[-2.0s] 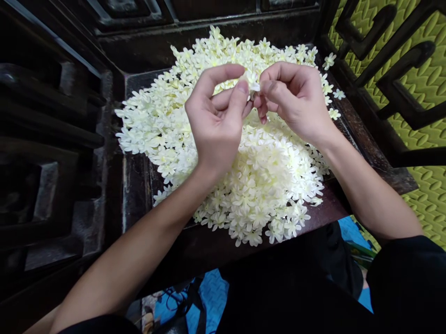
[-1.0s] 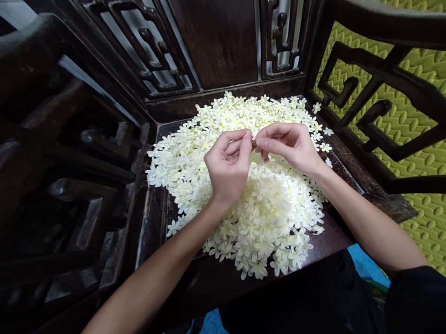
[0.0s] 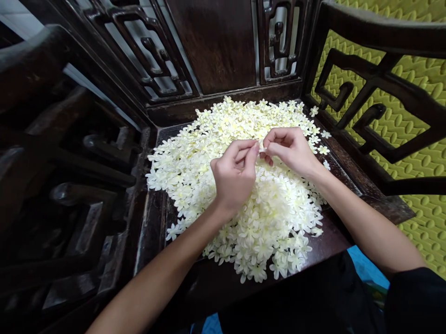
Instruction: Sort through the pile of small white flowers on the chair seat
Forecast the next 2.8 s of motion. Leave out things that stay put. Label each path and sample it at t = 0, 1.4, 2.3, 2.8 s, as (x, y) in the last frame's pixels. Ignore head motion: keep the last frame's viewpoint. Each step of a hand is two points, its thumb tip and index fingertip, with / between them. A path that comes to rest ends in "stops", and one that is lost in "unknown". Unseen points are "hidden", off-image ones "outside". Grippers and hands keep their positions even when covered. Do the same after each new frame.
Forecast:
small white flower stack: (261, 148) (240, 138) (256, 137) (256, 137)
left hand: (261, 148)/(261, 146) (235, 136)/(231, 140) (253, 147)/(257, 135) (253, 146)/(257, 135)
right hand: (262, 151)/(265, 154) (263, 142)/(269, 148) (256, 149)/(257, 146) (259, 144)/(257, 143)

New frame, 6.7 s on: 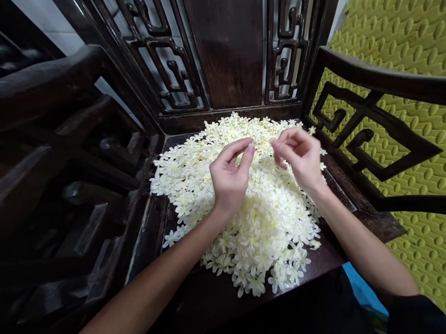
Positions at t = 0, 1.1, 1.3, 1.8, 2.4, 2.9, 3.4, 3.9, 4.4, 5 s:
small white flower stack: (254, 145) (264, 149) (264, 149) (264, 148) (265, 150) hidden hidden hidden hidden hidden
small white flower stack: hidden hidden hidden hidden hidden hidden (301, 147) (268, 155) (262, 160) (263, 152)
left hand: (256, 151)/(254, 141) (263, 158)/(266, 151) (263, 158)/(267, 152) (263, 158)/(268, 152) (262, 158)/(268, 152) (262, 158)/(260, 137) (262, 159)/(262, 143) (270, 160)/(263, 148) (263, 155)/(260, 157) (270, 157)/(263, 155)
right hand: (269, 145)/(274, 147) (269, 157)/(267, 153) (267, 159)/(266, 155) (266, 159)/(263, 157) (265, 159)/(264, 157) (301, 131)/(296, 132) (304, 151)/(303, 150) (272, 170)/(270, 154) (269, 170)/(270, 156) (271, 166)/(272, 154)

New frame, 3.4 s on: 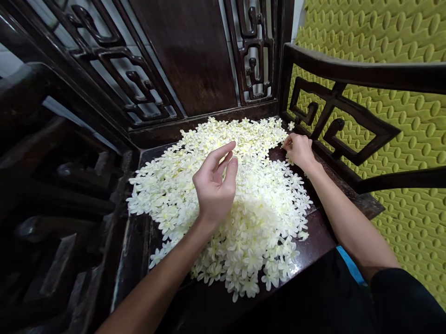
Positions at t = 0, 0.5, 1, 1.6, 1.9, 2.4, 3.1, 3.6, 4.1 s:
small white flower stack: (283, 144) (245, 158) (239, 163) (239, 156) (235, 162) (242, 165) (239, 158) (242, 156) (241, 161)
left hand: (239, 162)/(237, 147) (247, 162)/(240, 152) (240, 159)/(238, 161) (246, 160)/(240, 159) (240, 159)/(234, 162) (246, 162)/(247, 169) (243, 161)/(239, 156) (240, 160)/(237, 153) (238, 156)/(236, 153)
right hand: (287, 147)/(286, 146) (251, 172)/(248, 156) (248, 172)/(247, 158) (248, 169)/(249, 156) (246, 175)/(250, 161) (251, 157)/(252, 156) (248, 164)/(245, 159) (248, 162)/(245, 159) (248, 166)/(242, 165)

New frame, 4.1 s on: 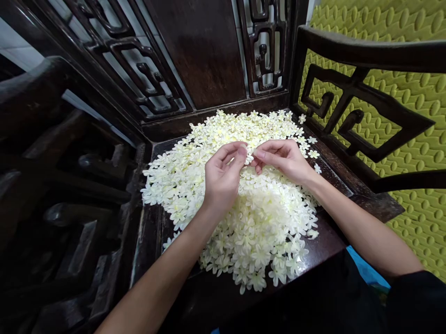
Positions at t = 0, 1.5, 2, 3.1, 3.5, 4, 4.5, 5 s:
left hand: (247, 149)/(245, 147) (249, 149)/(248, 154) (250, 149)/(249, 154) (257, 154)/(253, 162) (256, 150)/(251, 162) (249, 151)/(251, 153) stops

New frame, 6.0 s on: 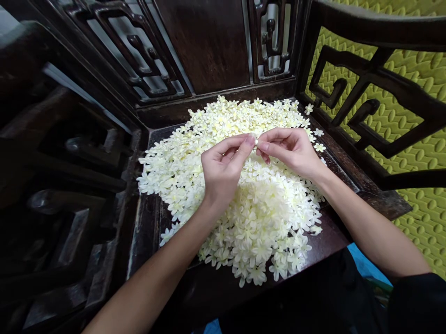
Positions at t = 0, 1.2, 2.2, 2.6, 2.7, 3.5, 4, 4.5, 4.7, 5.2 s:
left hand: (257, 141)/(255, 141) (255, 142)/(243, 136) (257, 147)/(251, 129) (257, 145)/(255, 140) (256, 143)/(256, 141) (255, 142)/(254, 139) (255, 142)/(254, 139) (255, 141)/(253, 139) (255, 142)/(253, 139) (262, 146)/(255, 142)
right hand: (260, 150)/(256, 148) (259, 147)/(260, 148) (261, 148)/(261, 140) (266, 150)/(268, 136) stops

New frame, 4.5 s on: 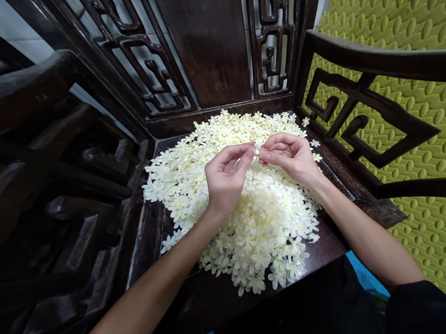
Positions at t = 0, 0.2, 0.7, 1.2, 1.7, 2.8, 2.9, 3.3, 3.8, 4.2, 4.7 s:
small white flower stack: (256, 149) (256, 150) (260, 149) (242, 146) (254, 150) (256, 150) (256, 151) (256, 151) (249, 151) (246, 148) (254, 151)
left hand: (255, 153)/(254, 151) (256, 154)/(254, 151) (262, 157)/(256, 153) (237, 145)/(236, 150) (251, 152)/(251, 150) (255, 155)/(256, 154) (255, 155)/(256, 155) (256, 155)/(256, 155) (243, 146)/(246, 152) (242, 145)/(241, 151) (253, 153)/(257, 154)
right hand: (263, 161)/(265, 149) (264, 161)/(265, 149) (264, 161)/(267, 150) (269, 156)/(273, 151) (261, 163)/(259, 157) (261, 164)/(257, 160) (261, 164)/(257, 160) (261, 164)/(258, 161) (264, 162)/(264, 164) (262, 164)/(264, 165) (259, 165)/(256, 162)

